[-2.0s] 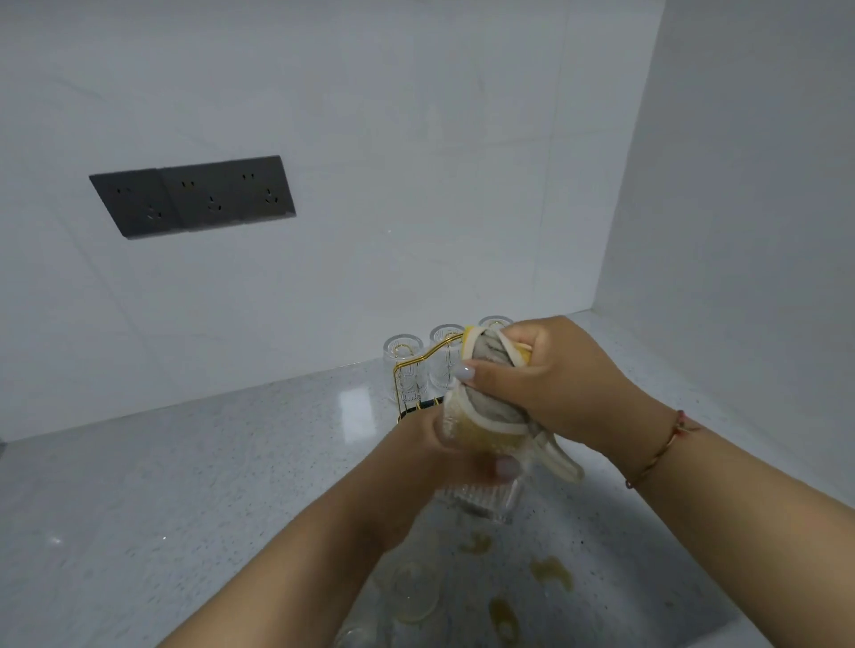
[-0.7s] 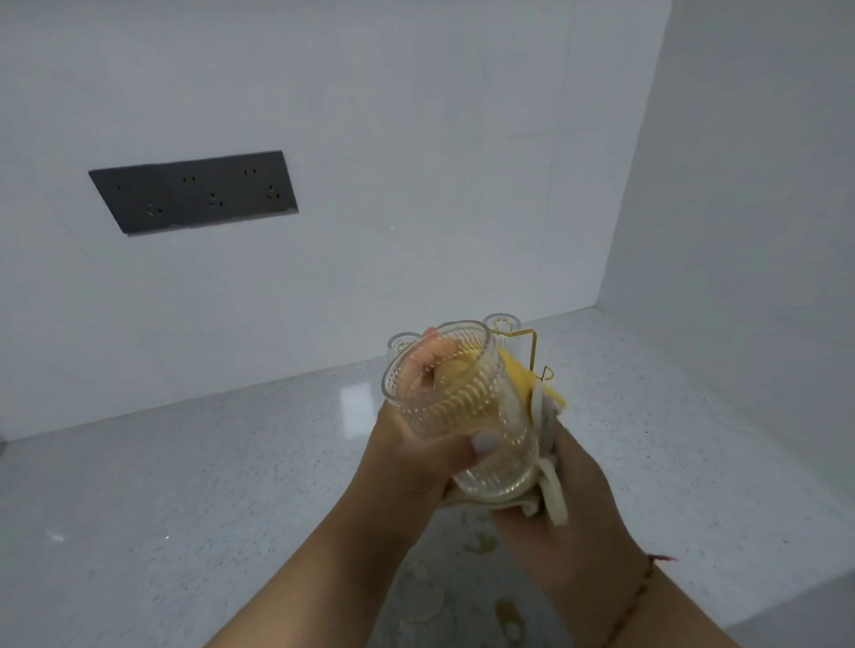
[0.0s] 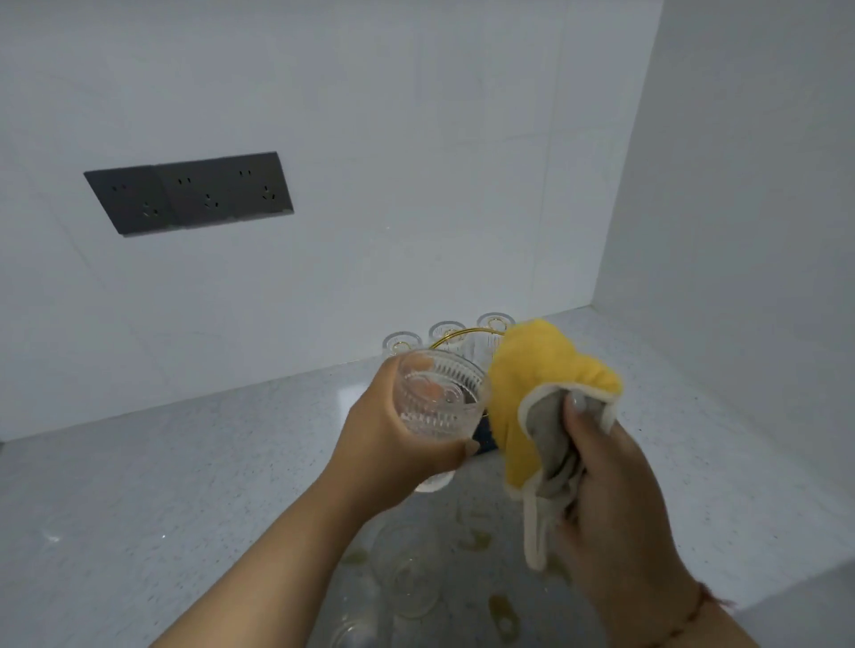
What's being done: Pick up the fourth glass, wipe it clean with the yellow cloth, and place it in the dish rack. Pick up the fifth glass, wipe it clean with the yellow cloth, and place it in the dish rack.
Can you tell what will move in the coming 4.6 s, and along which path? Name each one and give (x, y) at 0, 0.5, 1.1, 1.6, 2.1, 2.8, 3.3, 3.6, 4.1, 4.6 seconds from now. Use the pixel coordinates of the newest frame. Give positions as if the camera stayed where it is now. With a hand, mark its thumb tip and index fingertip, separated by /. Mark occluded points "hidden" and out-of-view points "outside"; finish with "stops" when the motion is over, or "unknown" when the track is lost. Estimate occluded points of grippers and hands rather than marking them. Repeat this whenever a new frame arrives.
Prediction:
yellow and grey cloth: (545, 408) (520, 419) (538, 440) (542, 435) (534, 435) (520, 482) (542, 510) (524, 504) (544, 475) (471, 467)
ribbed clear glass: (438, 414) (473, 480) (441, 415) (444, 390) (446, 403) (435, 428) stops
ribbed clear glass: (409, 568) (409, 568) (409, 568) (409, 568) (409, 568) (407, 564) (414, 509) (454, 479) (428, 455) (423, 472)
left hand: (477, 446)/(446, 369) (495, 487)/(493, 440) (452, 443)/(399, 401) (448, 399)/(404, 365) (451, 413)/(415, 378) (440, 594)/(398, 486) (432, 512)/(395, 480) (468, 489)/(438, 475) (417, 453)/(396, 422) (437, 447)/(426, 420)
right hand: (584, 385)/(524, 375) (494, 408)/(513, 425) (568, 397)/(533, 409) (568, 403)/(538, 413) (558, 402)/(527, 416) (529, 447)/(508, 456) (547, 482)/(529, 484) (518, 483)/(500, 481) (528, 470)/(536, 441) (463, 431)/(447, 424)

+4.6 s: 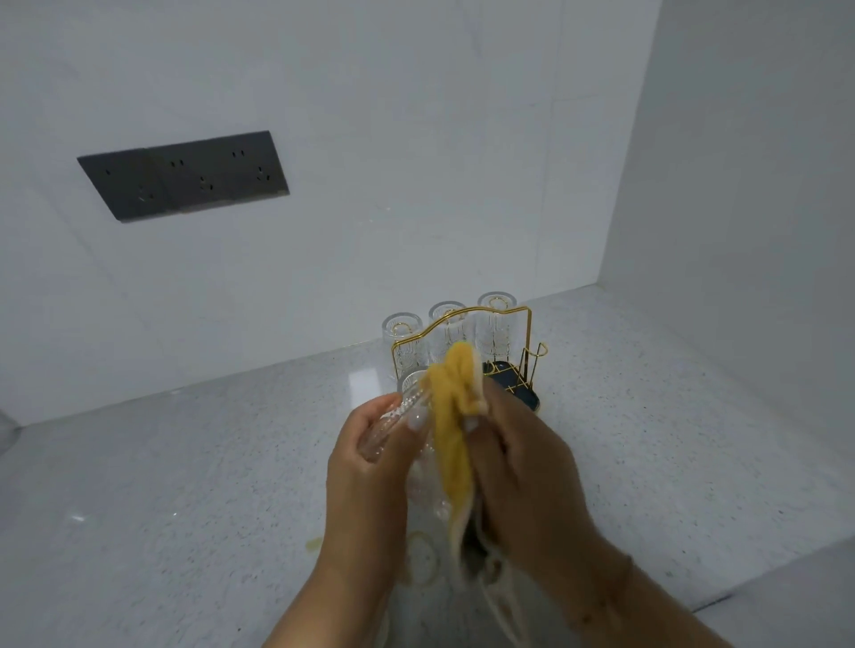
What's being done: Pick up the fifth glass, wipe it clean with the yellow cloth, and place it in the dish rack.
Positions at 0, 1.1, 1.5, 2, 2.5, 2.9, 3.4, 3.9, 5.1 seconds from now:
yellow and grey cloth: (461, 441) (472, 413) (501, 403) (493, 398) (498, 395) (504, 393) (488, 427) (517, 424) (484, 486)
ribbed clear glass: (417, 448) (430, 439) (460, 433) (449, 426) (454, 439) (460, 435) (430, 404) (401, 404) (467, 476)
left hand: (425, 421)/(419, 396) (436, 352)/(435, 363) (417, 354)/(416, 340) (436, 352)/(471, 349) (470, 374)/(468, 343) (458, 383)/(437, 363) (452, 377)/(447, 355) (404, 371)/(427, 361) (486, 474)/(495, 450)
right hand: (452, 405)/(437, 399) (464, 399)/(453, 363) (517, 352)/(474, 360) (501, 359)/(441, 365) (507, 346)/(460, 353) (531, 360)/(490, 351) (484, 383)/(452, 358) (528, 380)/(502, 381) (531, 586)/(497, 472)

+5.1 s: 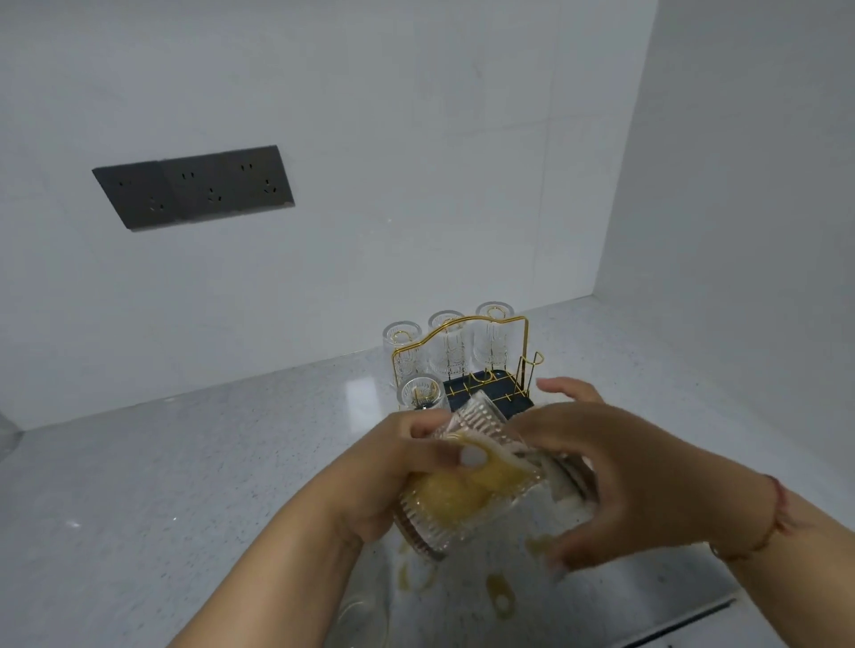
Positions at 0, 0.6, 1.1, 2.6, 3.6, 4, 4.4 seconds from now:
yellow and grey cloth: (481, 484) (482, 455) (466, 466) (458, 460) (465, 477) (440, 480) (469, 470)
ribbed clear glass: (465, 478) (487, 447) (480, 462) (466, 453) (462, 472) (451, 470) (466, 472)
left hand: (483, 472)/(492, 451) (449, 404)/(493, 489) (476, 422)/(466, 448) (455, 403)/(460, 429) (465, 464)/(446, 420) (441, 434)/(442, 428) (477, 509)/(440, 418)
right hand: (525, 575)/(494, 472) (488, 509)/(482, 457) (500, 574)/(446, 455) (476, 516)/(465, 478) (500, 544)/(450, 476) (460, 546)/(428, 477) (472, 499)/(447, 468)

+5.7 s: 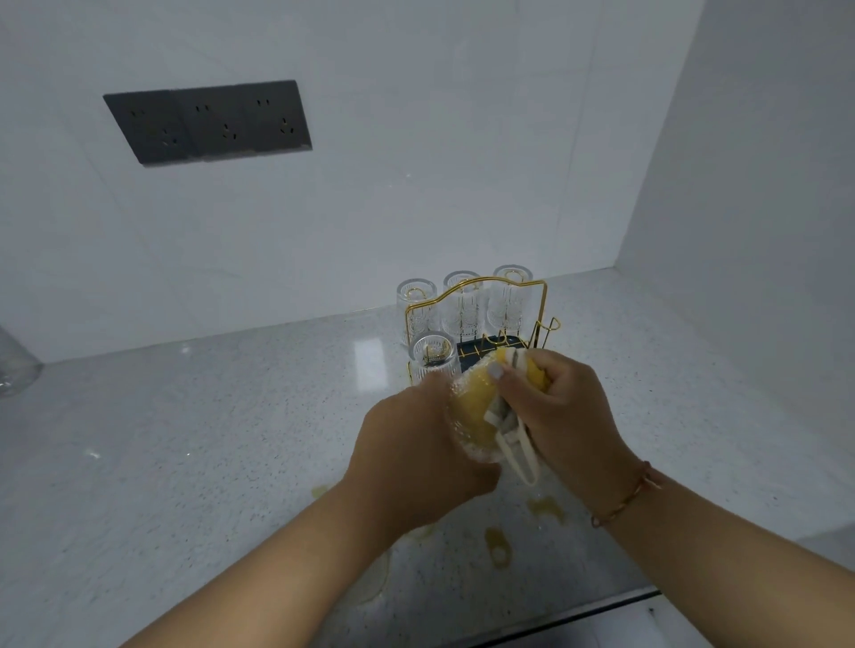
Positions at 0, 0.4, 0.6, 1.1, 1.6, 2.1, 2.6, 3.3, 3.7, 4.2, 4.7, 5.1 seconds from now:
yellow and grey cloth: (500, 398) (513, 365) (512, 359) (515, 349) (503, 372) (514, 391) (562, 410) (497, 458) (594, 369) (581, 366) (581, 389) (589, 377)
ribbed clear glass: (478, 417) (486, 410) (490, 401) (492, 396) (493, 424) (506, 459) (463, 405) (447, 367) (462, 403) (520, 397) (518, 379) (508, 323)
left hand: (510, 457)/(469, 398) (483, 400)/(541, 432) (484, 385)/(540, 418) (501, 416)/(541, 405) (536, 457)/(533, 410) (557, 457)/(553, 407) (501, 420)/(487, 358) (506, 385)/(444, 314) (505, 423)/(471, 353) (531, 379)/(532, 374) (547, 394)/(495, 345) (535, 330)/(497, 275)
right hand: (489, 361)/(501, 398) (507, 325)/(533, 363) (494, 314)/(527, 356) (503, 300)/(529, 346) (481, 333)/(515, 373) (494, 366)/(540, 387) (619, 420)/(567, 382) (529, 407)/(474, 391) (641, 381)/(566, 366) (577, 343)/(571, 358) (597, 353)/(575, 370) (610, 343)/(595, 349)

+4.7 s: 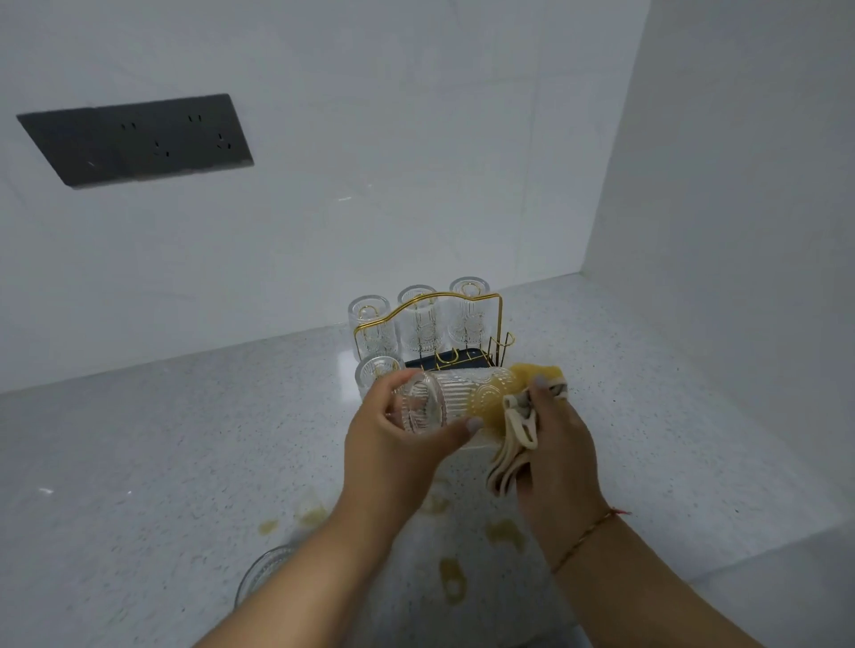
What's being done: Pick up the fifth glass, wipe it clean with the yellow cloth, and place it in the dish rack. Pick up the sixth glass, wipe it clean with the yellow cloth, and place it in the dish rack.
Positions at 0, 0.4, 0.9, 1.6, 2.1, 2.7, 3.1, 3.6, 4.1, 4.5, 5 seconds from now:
yellow and grey cloth: (521, 414) (535, 398) (531, 384) (516, 386) (464, 421) (393, 493) (398, 526) (377, 482) (390, 463) (342, 455) (345, 437)
ribbed clear glass: (454, 408) (455, 340) (457, 356) (458, 365) (432, 373) stops
ribbed clear glass: (271, 583) (271, 583) (271, 583) (271, 583) (271, 583) (242, 604) (260, 595) (253, 497) (238, 453) (251, 476) (238, 469)
left hand: (480, 425)/(427, 373) (476, 351)/(436, 295) (473, 356)/(432, 320) (479, 364)/(432, 331) (407, 418)/(383, 385) outside/(254, 524) (322, 626)/(279, 546) (301, 489)/(284, 446) (280, 423)/(292, 409) (276, 411)/(325, 398) (264, 404)/(321, 385)
right hand: (537, 375)/(515, 394) (555, 362)/(539, 369) (546, 353)/(525, 364) (529, 354)/(509, 363) (476, 383)/(463, 396) (408, 461)/(391, 476) (423, 502)/(400, 507) (395, 468)/(366, 457) (380, 466)/(406, 412) (329, 425)/(313, 410) (341, 410)/(324, 396)

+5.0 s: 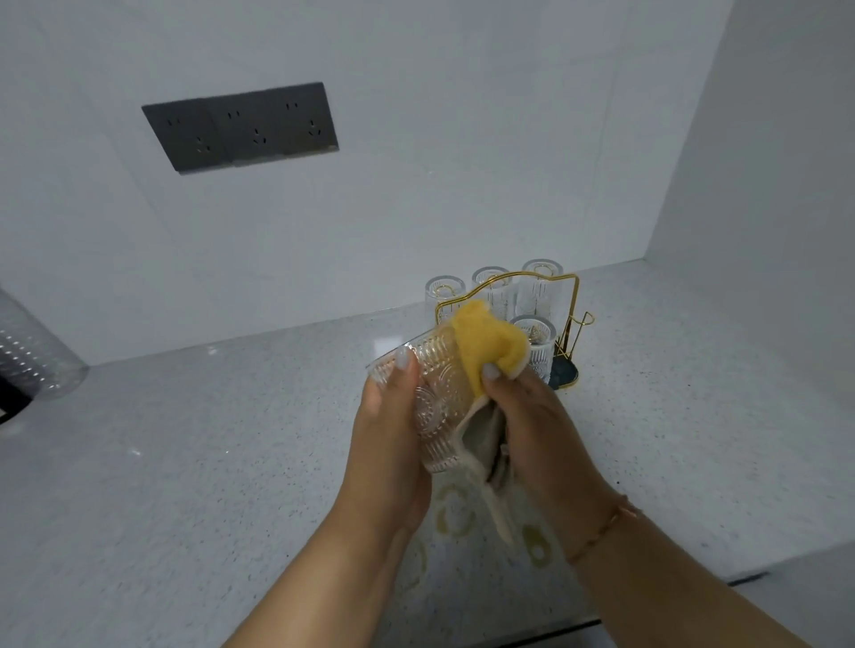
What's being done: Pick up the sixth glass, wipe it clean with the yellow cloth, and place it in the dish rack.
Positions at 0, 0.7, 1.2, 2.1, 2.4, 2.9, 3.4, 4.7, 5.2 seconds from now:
yellow and grey cloth: (484, 387) (502, 381) (505, 384) (516, 392) (505, 388) (505, 388) (475, 373) (487, 369) (478, 453)
ribbed clear glass: (427, 398) (445, 388) (451, 408) (468, 411) (456, 405) (451, 382) (421, 394) (436, 420) (464, 459)
left hand: (413, 354)/(438, 347) (423, 347)/(425, 350) (441, 345)/(461, 337) (437, 342)/(443, 331) (505, 385)/(473, 336) (467, 353)/(425, 323) (442, 352)/(463, 345) (463, 424)/(458, 382) (495, 473)/(508, 430)
right hand: (476, 364)/(467, 348) (500, 369)/(491, 346) (510, 347)/(474, 338) (519, 364)/(492, 350) (498, 343)/(466, 356) (516, 356)/(500, 324) (473, 360)/(454, 328) (481, 371)/(482, 352) (490, 529)/(438, 449)

